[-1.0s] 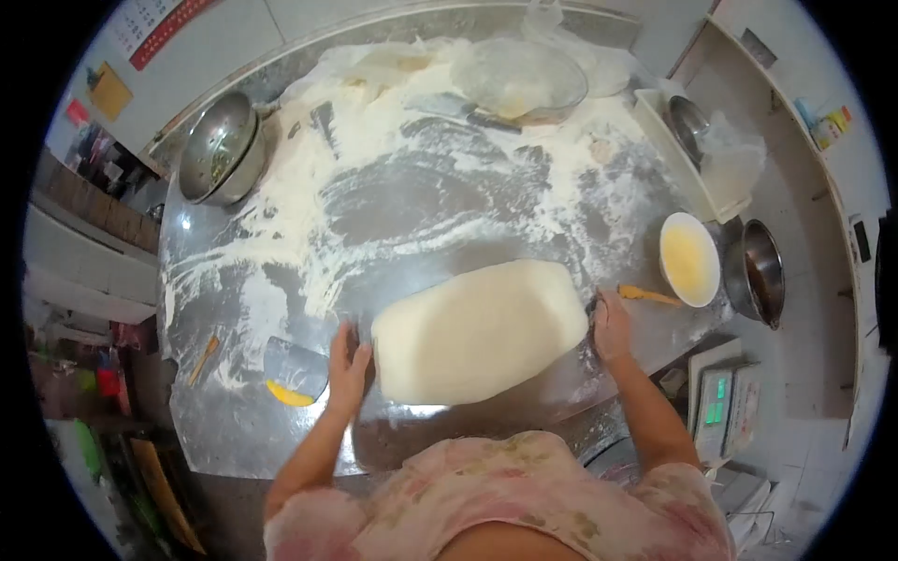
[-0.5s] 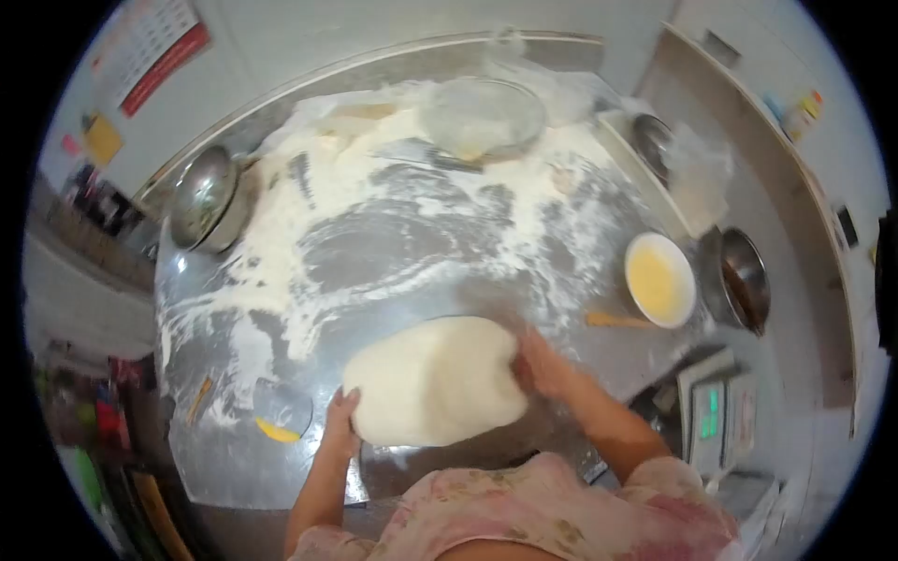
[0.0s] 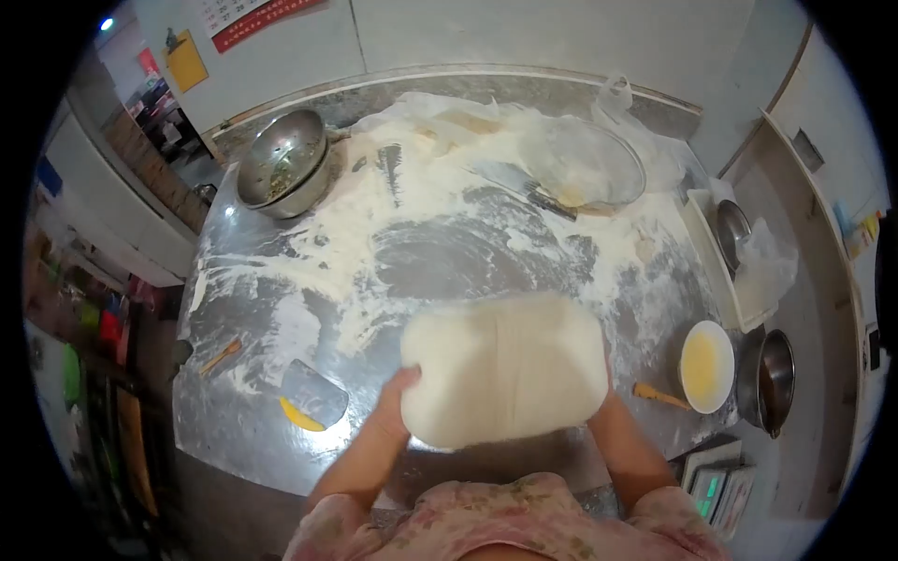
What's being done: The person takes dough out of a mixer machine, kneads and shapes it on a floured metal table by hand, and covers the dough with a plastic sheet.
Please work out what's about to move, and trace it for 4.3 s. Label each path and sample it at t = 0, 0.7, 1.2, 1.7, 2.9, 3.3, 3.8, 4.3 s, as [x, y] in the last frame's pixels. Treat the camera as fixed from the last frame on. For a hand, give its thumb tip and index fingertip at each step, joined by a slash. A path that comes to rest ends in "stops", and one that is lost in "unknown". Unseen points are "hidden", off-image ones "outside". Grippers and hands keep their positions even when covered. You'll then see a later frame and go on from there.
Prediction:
large oblong white dough: [504, 369] [473, 263] stops
translucent plastic sheet: [442, 123] [455, 121] [429, 112] [389, 300] [505, 298] [499, 287] [459, 309] [440, 373]
left hand: [415, 365]/[441, 355] [446, 139]/[434, 129] [386, 45]/[380, 39] [326, 287]/[320, 272] [430, 352]/[426, 349] [455, 235]/[440, 238] [363, 251]/[360, 252] [399, 387]/[432, 378]
right hand: [597, 325]/[562, 317] [572, 351]/[580, 320] [575, 351]/[581, 320] [498, 348]/[519, 295] [615, 381]/[618, 374] [599, 386]/[600, 381] [577, 378]/[581, 373] [436, 489]/[420, 459]

